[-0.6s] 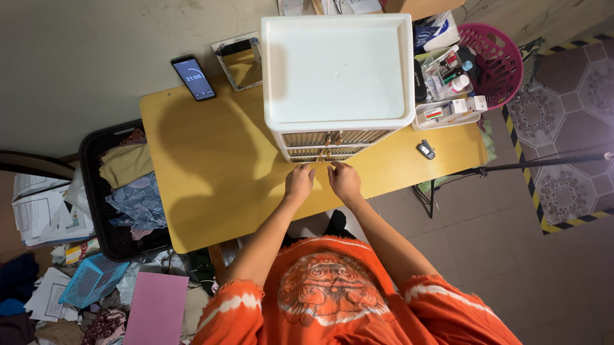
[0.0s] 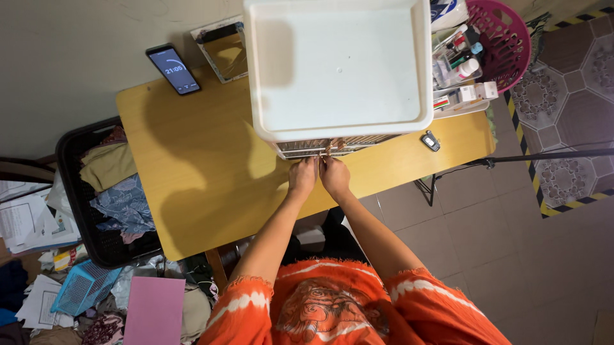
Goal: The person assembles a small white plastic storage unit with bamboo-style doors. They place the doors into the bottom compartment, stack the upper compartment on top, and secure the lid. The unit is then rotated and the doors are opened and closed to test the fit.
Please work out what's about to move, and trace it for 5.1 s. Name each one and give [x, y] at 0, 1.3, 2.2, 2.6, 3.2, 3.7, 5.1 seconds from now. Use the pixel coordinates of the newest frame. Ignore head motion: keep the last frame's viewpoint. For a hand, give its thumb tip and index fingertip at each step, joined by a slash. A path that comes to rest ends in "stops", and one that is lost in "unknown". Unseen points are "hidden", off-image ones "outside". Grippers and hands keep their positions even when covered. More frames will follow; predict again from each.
small bamboo-style door: [336, 154] [341, 166] [339, 159] stops
left hand: [316, 160]/[312, 161] [302, 183]/[305, 178] [312, 164]/[309, 164] [311, 163]/[273, 148] [314, 163]/[276, 151] [288, 193]/[283, 186] [207, 123]/[217, 78]
right hand: [320, 160]/[323, 162] [335, 177]/[337, 178] [326, 162]/[331, 163] [329, 163]/[356, 154] [331, 162]/[357, 157] [341, 188]/[364, 169] [441, 95]/[479, 59]

